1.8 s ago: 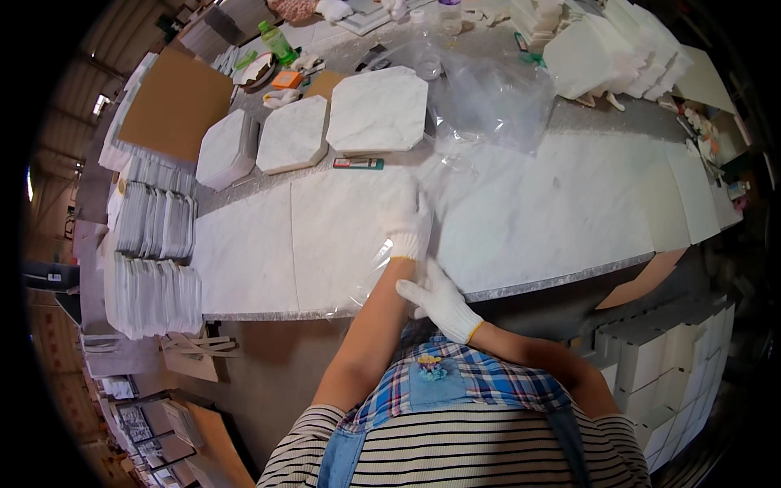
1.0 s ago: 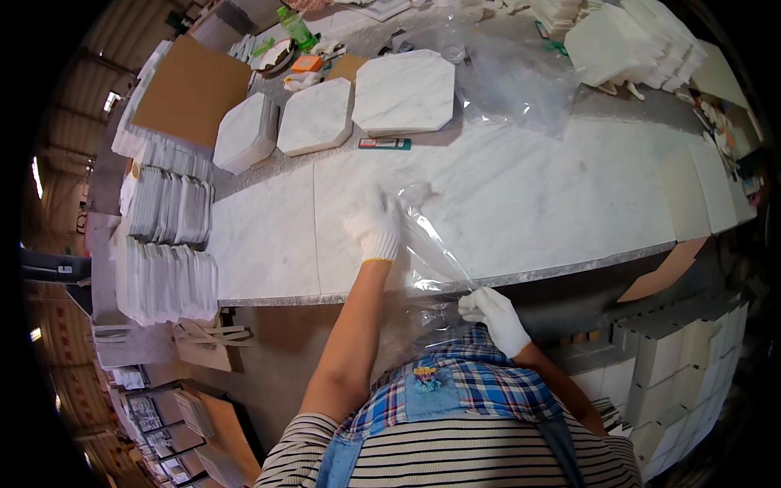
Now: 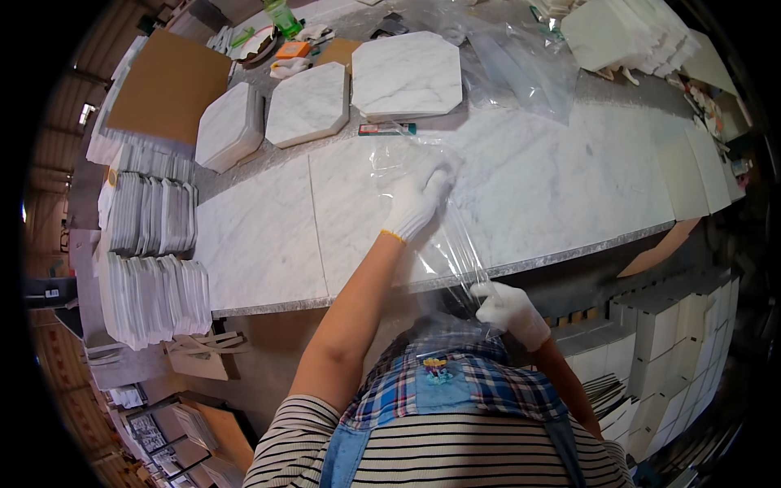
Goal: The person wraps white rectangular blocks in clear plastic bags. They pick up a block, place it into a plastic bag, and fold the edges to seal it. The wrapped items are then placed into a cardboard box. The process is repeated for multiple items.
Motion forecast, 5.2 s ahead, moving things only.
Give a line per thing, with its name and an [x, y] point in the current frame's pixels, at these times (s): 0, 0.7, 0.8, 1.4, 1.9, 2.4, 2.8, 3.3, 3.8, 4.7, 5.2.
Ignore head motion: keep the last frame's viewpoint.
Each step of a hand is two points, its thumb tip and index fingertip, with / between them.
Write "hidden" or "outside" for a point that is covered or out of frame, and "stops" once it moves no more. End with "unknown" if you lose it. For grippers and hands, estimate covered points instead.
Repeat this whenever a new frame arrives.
clear plastic bag: [437, 242] [443, 226] [444, 225] [419, 201] [426, 194] [452, 182] [437, 205] [435, 196] [437, 186] [414, 202] [437, 212]
left hand: [440, 180]/[445, 168] [473, 205]/[461, 174] [476, 204]/[462, 170] [473, 230]/[459, 195] [469, 244]/[465, 212] [479, 225]/[480, 209] [483, 181]/[481, 153] [457, 273]/[464, 234] [413, 241]/[405, 204] [360, 91]/[364, 102] [331, 115]/[328, 120]
right hand: [482, 314]/[474, 298] [487, 310]/[487, 304] [487, 302]/[490, 297] [513, 296]/[519, 295] [443, 150]/[457, 135] [502, 120]/[518, 98] [472, 268]/[480, 248] [492, 273]/[500, 251] [519, 261]/[512, 241] [441, 115]/[453, 90] [442, 173]/[436, 172]

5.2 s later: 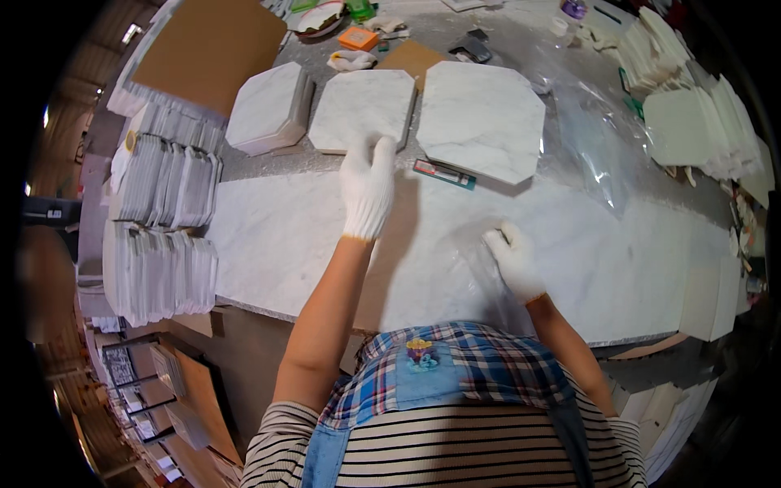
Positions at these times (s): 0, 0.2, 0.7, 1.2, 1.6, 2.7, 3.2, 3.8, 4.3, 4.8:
clear plastic bag: [470, 271] [468, 251] [457, 258] [476, 262] [486, 265] [479, 282] [490, 273] [485, 262] [498, 262] [498, 267]
left hand: [391, 144]/[385, 145] [459, 249]/[462, 235] [444, 281]/[445, 279] [473, 304]/[469, 294] [505, 259]/[508, 233] [526, 251]/[524, 211] [522, 238]/[524, 211] [505, 236]/[510, 218] [520, 237]/[521, 210] [532, 236]/[534, 203]
right hand: [487, 235]/[481, 229] [499, 220]/[492, 219] [467, 280]/[483, 228] [511, 257]/[512, 255] [522, 249]/[522, 245] [500, 350]/[504, 357] [525, 304]/[537, 287] [515, 251]/[516, 249] [536, 237]/[538, 218] [539, 251]/[549, 236]

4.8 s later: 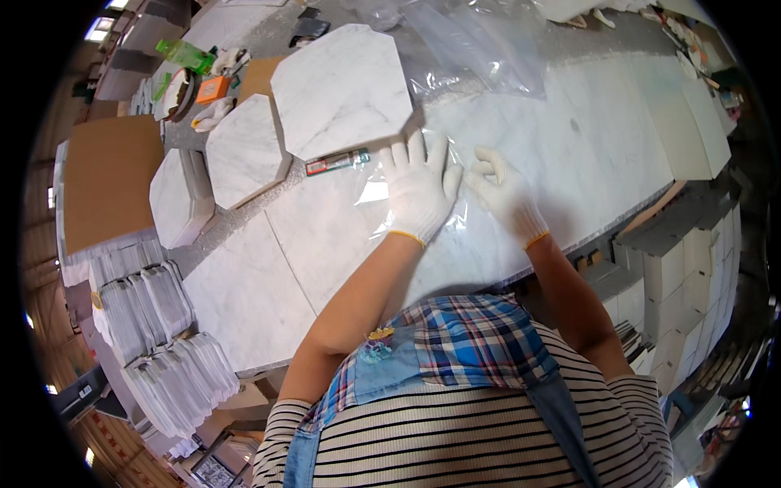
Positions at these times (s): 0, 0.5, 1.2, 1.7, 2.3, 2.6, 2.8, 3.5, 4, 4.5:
clear plastic bag: [439, 217] [437, 222] [425, 223] [431, 215] [418, 212] [411, 194] [408, 194] [413, 188] [408, 174] [418, 184]
white octagonal marble tile: [342, 91] [342, 91] [341, 88] [335, 75] [362, 213] [434, 301] [441, 290] [449, 267] [453, 270] [452, 277]
left hand: [455, 169]/[438, 137] [456, 161]/[439, 129] [334, 128]/[358, 127] [311, 89]/[326, 88] [348, 281]/[346, 248] [435, 335]/[452, 308] [460, 326]/[473, 297] [487, 302]/[486, 275] [471, 252]/[440, 219] [414, 187]/[382, 160]
right hand: [471, 179]/[476, 158] [508, 200]/[506, 191] [450, 190]/[447, 154] [447, 169]/[445, 133] [440, 166]/[437, 131] [441, 164]/[436, 128] [441, 162]/[437, 126] [444, 159]/[446, 120] [447, 161]/[449, 121] [450, 162]/[450, 123]

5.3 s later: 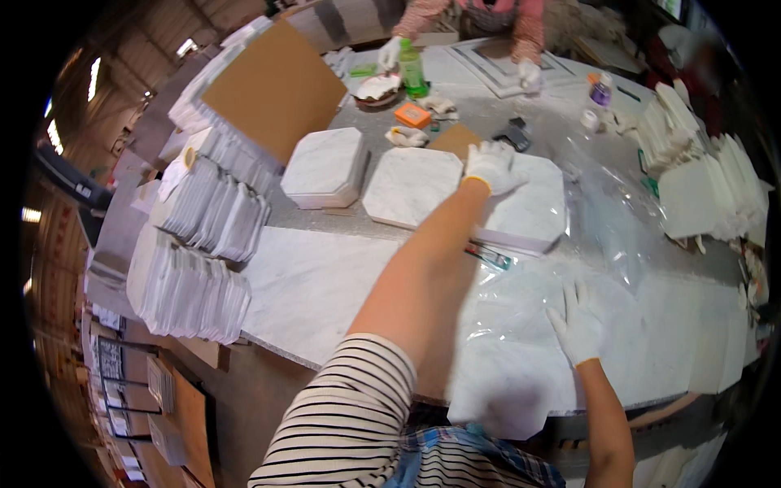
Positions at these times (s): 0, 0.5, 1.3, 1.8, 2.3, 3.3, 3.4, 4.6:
clear plastic bag: [519, 323] [518, 318] [520, 323] [522, 314] [517, 307] [504, 308] [504, 308] [535, 323]
white octagonal marble tile: [519, 195] [527, 226] [520, 216] [527, 232] [501, 388] [495, 384] [495, 385] [494, 360]
left hand: [524, 178]/[505, 150] [510, 217]/[483, 190] [489, 224]/[493, 230] [502, 257]/[506, 256] [471, 429]/[477, 412] [481, 418]/[487, 429] [481, 418]/[487, 428] [458, 400]/[465, 395]
right hand: [552, 312]/[568, 283] [548, 309]/[565, 282] [546, 304]/[562, 279] [545, 302]/[562, 277] [544, 300]/[559, 273] [539, 298]/[558, 267] stops

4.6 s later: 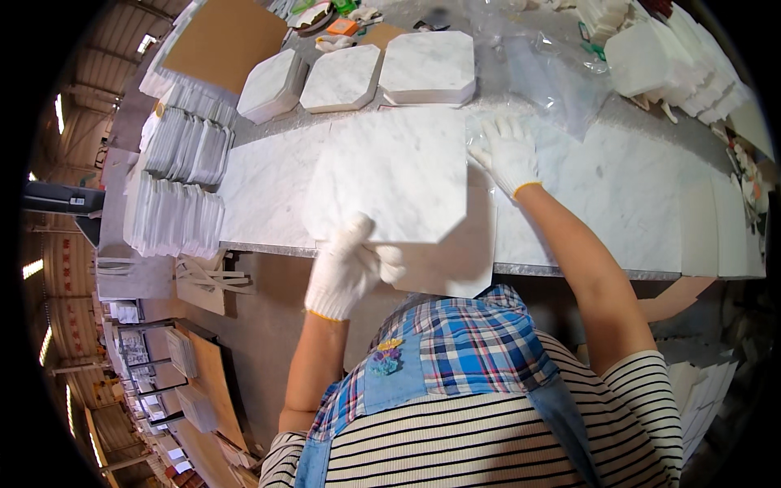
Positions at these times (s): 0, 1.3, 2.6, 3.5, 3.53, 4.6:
clear plastic bag: [478, 181] hidden [457, 176] [456, 178] [455, 176] [464, 178]
white octagonal marble tile: [390, 177] [409, 159] [426, 61] stops
left hand: [355, 216]/[371, 220] [402, 194]/[414, 204] [429, 84]/[438, 96] [299, 82]/[283, 93] [298, 83]/[279, 92] [248, 108]/[253, 118]
right hand: [476, 149]/[490, 120] [482, 153]/[491, 125] [493, 160]/[503, 131] [494, 160]/[503, 130] stops

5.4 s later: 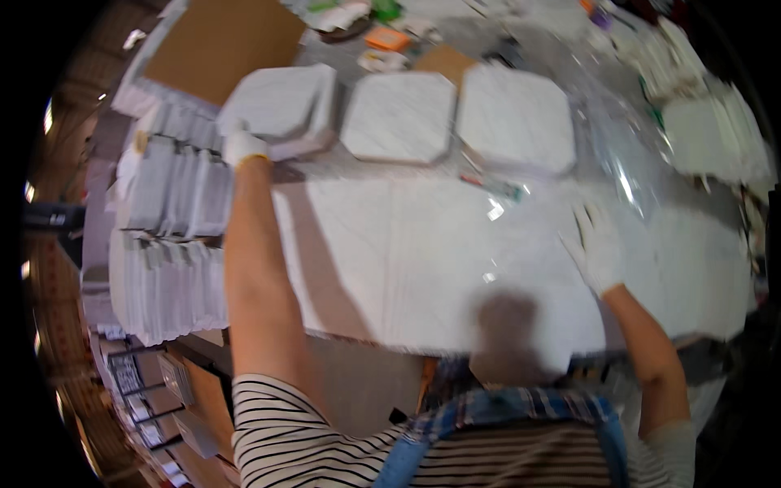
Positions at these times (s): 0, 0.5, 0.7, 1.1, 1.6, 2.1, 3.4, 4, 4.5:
clear plastic bag: [525, 259] [522, 247] [526, 242] [521, 232] [517, 235] [514, 220] [521, 310] stops
white octagonal marble tile: [269, 102] [301, 186] [389, 271] [524, 333] [518, 325] [518, 323] [518, 342] [521, 336] [523, 335]
left hand: [248, 128]/[240, 130] [255, 221]/[259, 208] [332, 310]/[335, 294] [496, 374]/[475, 345] [493, 370]/[493, 367] [501, 369]/[500, 374] [517, 367]/[544, 335] [517, 358]/[551, 340] [514, 361]/[547, 343]
right hand: [567, 238]/[579, 205] [560, 232]/[571, 199] [558, 231]/[570, 200] [553, 228]/[565, 195] [550, 225]/[566, 193] [548, 198]/[557, 180] [556, 358]/[555, 352] [568, 309]/[560, 298] [551, 380]/[550, 366]

